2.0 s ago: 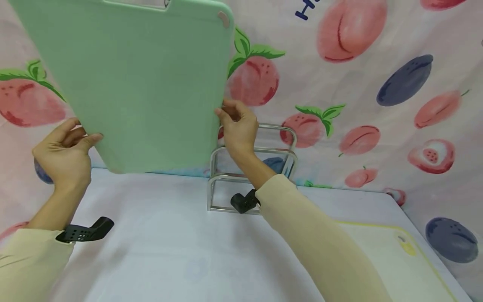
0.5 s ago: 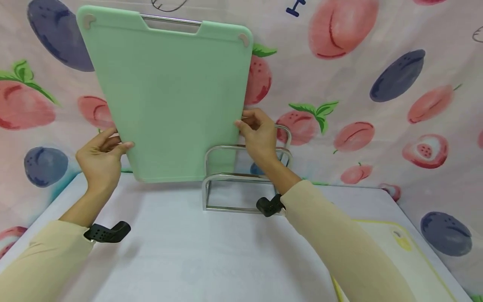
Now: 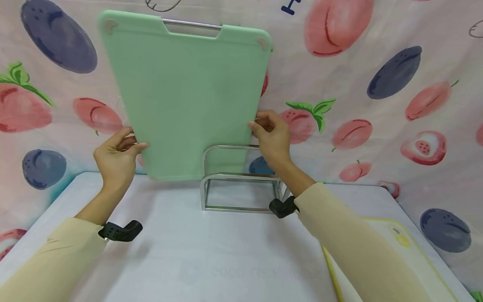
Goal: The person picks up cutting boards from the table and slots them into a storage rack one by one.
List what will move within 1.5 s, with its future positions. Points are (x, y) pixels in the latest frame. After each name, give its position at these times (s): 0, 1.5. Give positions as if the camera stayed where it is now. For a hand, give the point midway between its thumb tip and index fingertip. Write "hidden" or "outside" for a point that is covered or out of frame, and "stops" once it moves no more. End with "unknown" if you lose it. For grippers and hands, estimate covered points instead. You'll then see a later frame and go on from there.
mint green cutting board: (190, 101) (220, 103)
left hand: (142, 135) (171, 136)
right hand: (251, 121) (275, 119)

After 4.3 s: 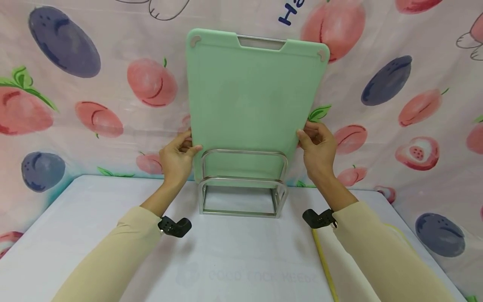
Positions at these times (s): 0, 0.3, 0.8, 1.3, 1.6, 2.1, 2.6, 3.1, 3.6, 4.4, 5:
mint green cutting board: (251, 110) (253, 110) (255, 111) (257, 113) (256, 112) (256, 114) (257, 116) (248, 120) (254, 116) stops

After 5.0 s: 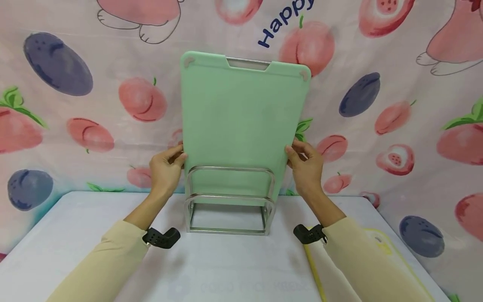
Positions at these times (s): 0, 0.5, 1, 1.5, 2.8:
left hand: (189, 150) (189, 156) (189, 160) (178, 171) (247, 235)
right hand: (288, 144) (285, 148) (288, 152) (304, 180) (371, 255)

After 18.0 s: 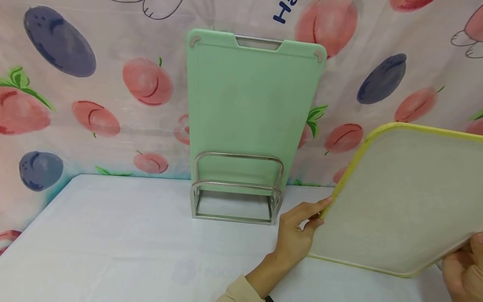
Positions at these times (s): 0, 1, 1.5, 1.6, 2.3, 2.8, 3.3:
white cutting board with yellow rim: (411, 201) (396, 181) (389, 165) (391, 160) (380, 149) (364, 151) (350, 148)
left hand: (329, 210) (318, 190) (308, 174) (307, 171) (293, 158) (277, 159) (265, 159)

